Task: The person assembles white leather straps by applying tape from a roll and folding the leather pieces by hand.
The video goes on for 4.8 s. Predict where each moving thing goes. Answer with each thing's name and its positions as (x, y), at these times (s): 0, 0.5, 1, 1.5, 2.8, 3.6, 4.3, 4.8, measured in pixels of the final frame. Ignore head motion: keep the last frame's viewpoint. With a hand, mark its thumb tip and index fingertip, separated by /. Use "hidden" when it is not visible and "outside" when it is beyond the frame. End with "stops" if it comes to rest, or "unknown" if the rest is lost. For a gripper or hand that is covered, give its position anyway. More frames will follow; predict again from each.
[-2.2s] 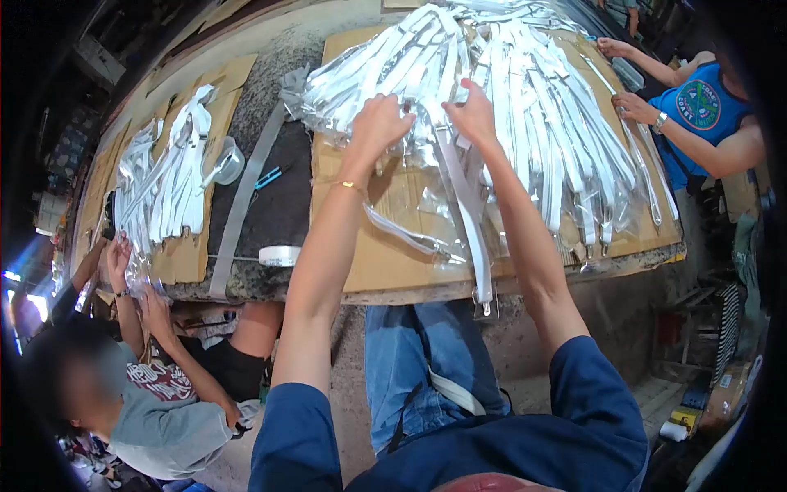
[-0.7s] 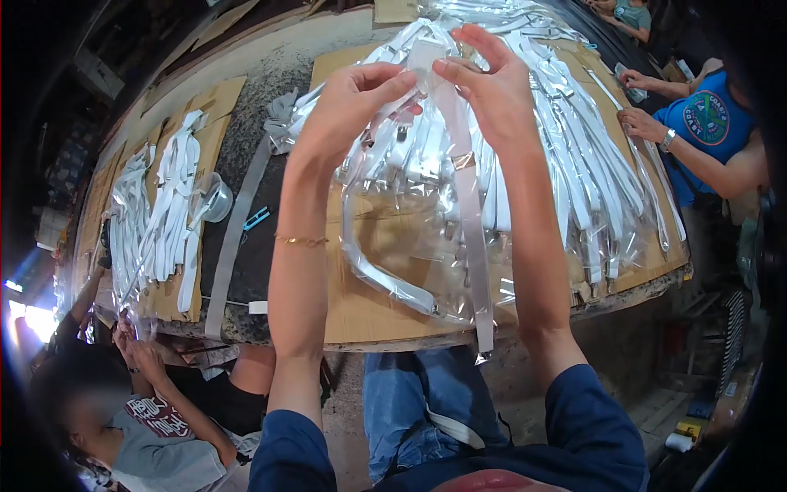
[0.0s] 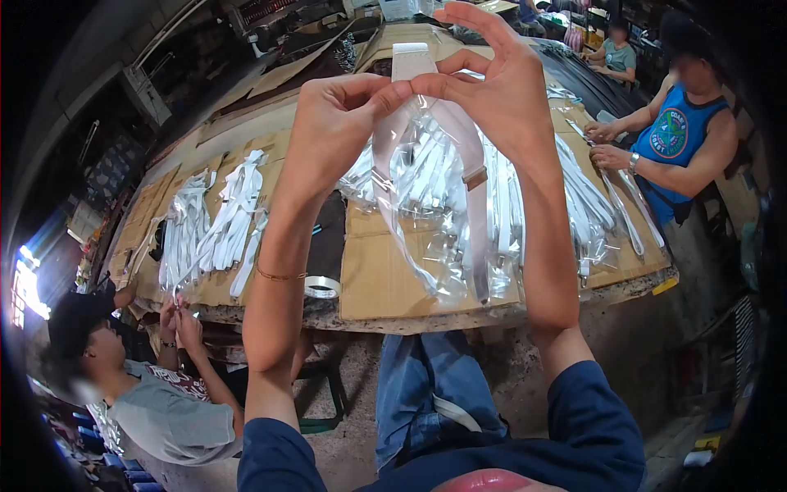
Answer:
white strap in clear plastic sleeves: (414, 86) (401, 124) (385, 144) (385, 167) (395, 196) (374, 198) (374, 182) (369, 170)
left hand: (406, 87)/(406, 96) (394, 138)/(383, 113) (411, 195)/(345, 161) (388, 201)/(328, 174) (363, 255)/(332, 244) (373, 215)/(367, 220) (373, 193)/(373, 189) (374, 185)/(375, 188)
right hand: (418, 85)/(445, 24) (402, 133)/(431, 15) (388, 133)/(439, 2) (438, 246)/(481, 118) (418, 217)/(452, 97) (391, 213)/(410, 89) (448, 134)/(471, 64) (399, 201)/(407, 172)

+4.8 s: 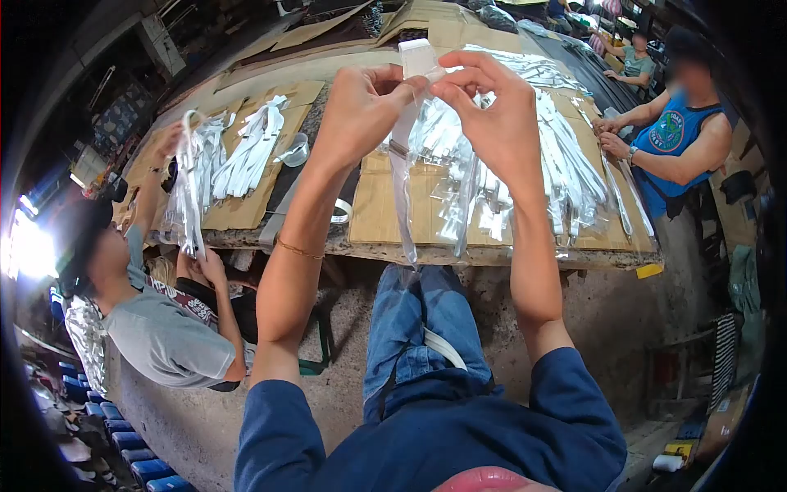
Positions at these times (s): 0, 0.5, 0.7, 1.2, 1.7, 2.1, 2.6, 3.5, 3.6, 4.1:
white strap in clear plastic sleeves: (418, 71) (410, 71) (418, 78) (419, 92) (423, 93) (426, 93) (418, 94) (417, 89) (418, 88) (430, 105)
left hand: (419, 82)/(416, 90) (412, 83)/(411, 94) (415, 93)/(413, 103) (403, 97)/(415, 105) (412, 92)/(399, 95) (414, 93)/(406, 104) (411, 103)/(403, 92) (414, 93)/(378, 90) (416, 93)/(384, 91) (422, 126)/(409, 103)
right hand: (437, 87)/(443, 74) (445, 76)/(468, 59) (423, 96)/(434, 78) (424, 108)/(434, 102) (425, 110)/(440, 108) (427, 109)/(438, 105) (422, 113)/(437, 110) (420, 110)/(430, 107) (419, 110)/(424, 105) (433, 121)/(441, 119)

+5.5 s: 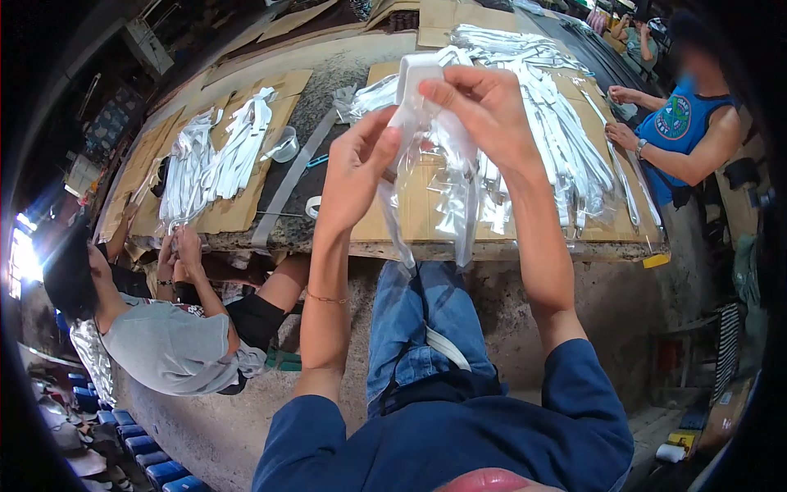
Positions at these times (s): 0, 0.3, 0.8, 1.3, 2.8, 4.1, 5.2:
white strap in clear plastic sleeves: (418, 96) (424, 98) (413, 121) (373, 215) stops
roll of clear tape: (314, 207) (314, 207) (314, 207) (314, 207) (314, 207) (299, 231) (358, 299)
left hand: (401, 125)/(407, 117) (405, 180)/(412, 178) (390, 263)/(395, 263) (398, 230)/(391, 217) (396, 184)/(390, 167) (296, 241)/(294, 225) (363, 315)/(352, 298)
right hand: (419, 87)/(427, 98) (437, 74)/(435, 77) (429, 90)/(433, 97) (508, 238)/(510, 242) (519, 308)/(522, 303) (326, 223)/(317, 194) (378, 284)/(378, 284)

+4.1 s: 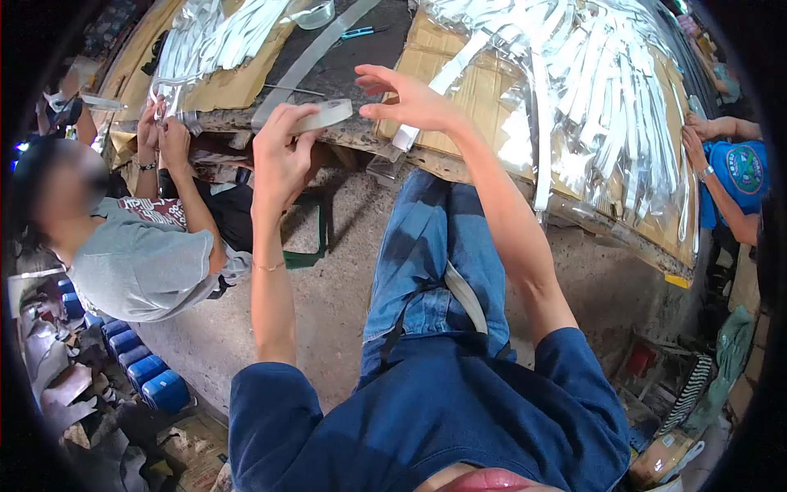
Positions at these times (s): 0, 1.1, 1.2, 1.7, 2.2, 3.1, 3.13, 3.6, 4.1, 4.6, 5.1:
roll of clear tape: (322, 117) (391, 230) (410, 254) hidden hidden hidden hidden hidden hidden hidden (418, 227)
left hand: (315, 132)/(316, 109) (399, 260)/(385, 228) (418, 269)/(405, 263) (444, 207)/(423, 206) (434, 187)/(421, 180) (437, 189)/(437, 184) (438, 190)/(437, 184) (443, 186)/(434, 180) (438, 188)/(438, 183) (443, 210)/(439, 214) (435, 222)/(436, 210)
right hand: (363, 111)/(357, 69) (424, 215)/(422, 213) (436, 242)/(435, 242) (463, 207)/(464, 211) (457, 185)/(458, 185) (459, 187)/(461, 190) (459, 187)/(461, 191) (459, 186)/(463, 191) (459, 187)/(461, 193) (478, 231)/(486, 207) (452, 216)/(481, 178)

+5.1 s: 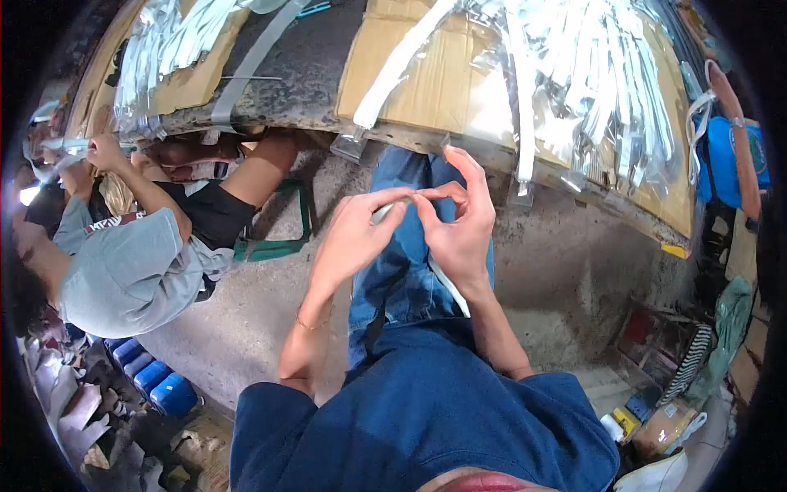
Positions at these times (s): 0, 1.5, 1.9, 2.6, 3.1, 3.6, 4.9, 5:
white strap in clear plastic sleeves: (406, 52) (406, 52) (406, 52) (412, 24) (399, 30) (380, 78) stops
roll of clear tape: (386, 212) (318, 86) stops
left hand: (402, 205)/(404, 191) (335, 176)/(330, 138) (311, 171)/(334, 121) (376, 103)/(358, 103) (336, 136)/(358, 136) (367, 131)/(375, 123) (390, 130)/(369, 98) (388, 132)/(366, 100)
right hand: (421, 198)/(450, 152) (451, 115)/(446, 107) (489, 123)/(484, 117) (381, 59)/(381, 61) (374, 71)/(375, 70) (382, 60)/(384, 60) (379, 54)/(381, 55) (377, 55)/(378, 57)

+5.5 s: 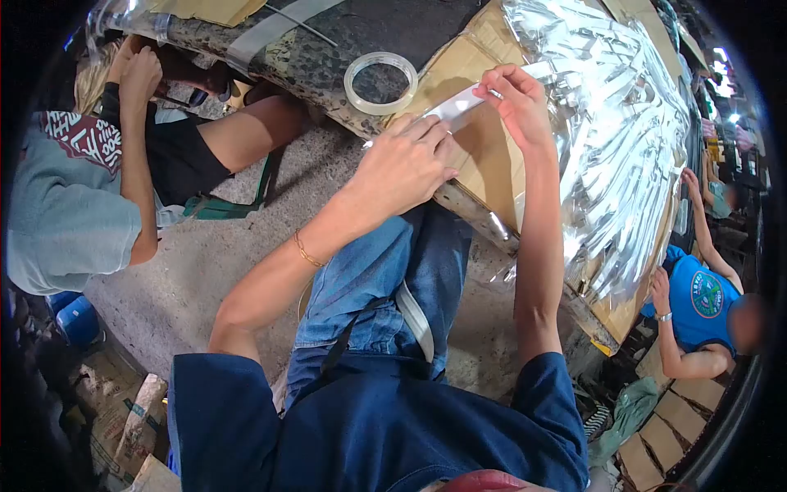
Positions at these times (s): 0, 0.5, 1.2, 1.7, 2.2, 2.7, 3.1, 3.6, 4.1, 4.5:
white strap in clear plastic sleeves: (461, 106) (454, 108) (470, 97) (482, 93) (493, 94) (483, 120) stops
roll of clear tape: (380, 84) (380, 84) (380, 84) (380, 84) (380, 84) (389, 70) (400, 243) (400, 228) (415, 183) hidden
left hand: (449, 174)/(444, 138) (448, 168)/(440, 136) (449, 169)/(442, 137) (463, 161)/(456, 129) (458, 114)/(454, 88) (411, 97)/(401, 86) (422, 291)/(421, 277) (426, 256)/(406, 246) (416, 213)/(415, 203) (422, 201)/(422, 192)
right hand: (494, 76)/(490, 76) (460, 102)/(464, 105) (461, 106)/(492, 97) (467, 105)/(488, 103) (480, 109)/(490, 103) (439, 72)/(436, 61) (476, 253)/(466, 243) (442, 254)/(436, 254) (447, 216)/(447, 211) (449, 208)/(448, 207)

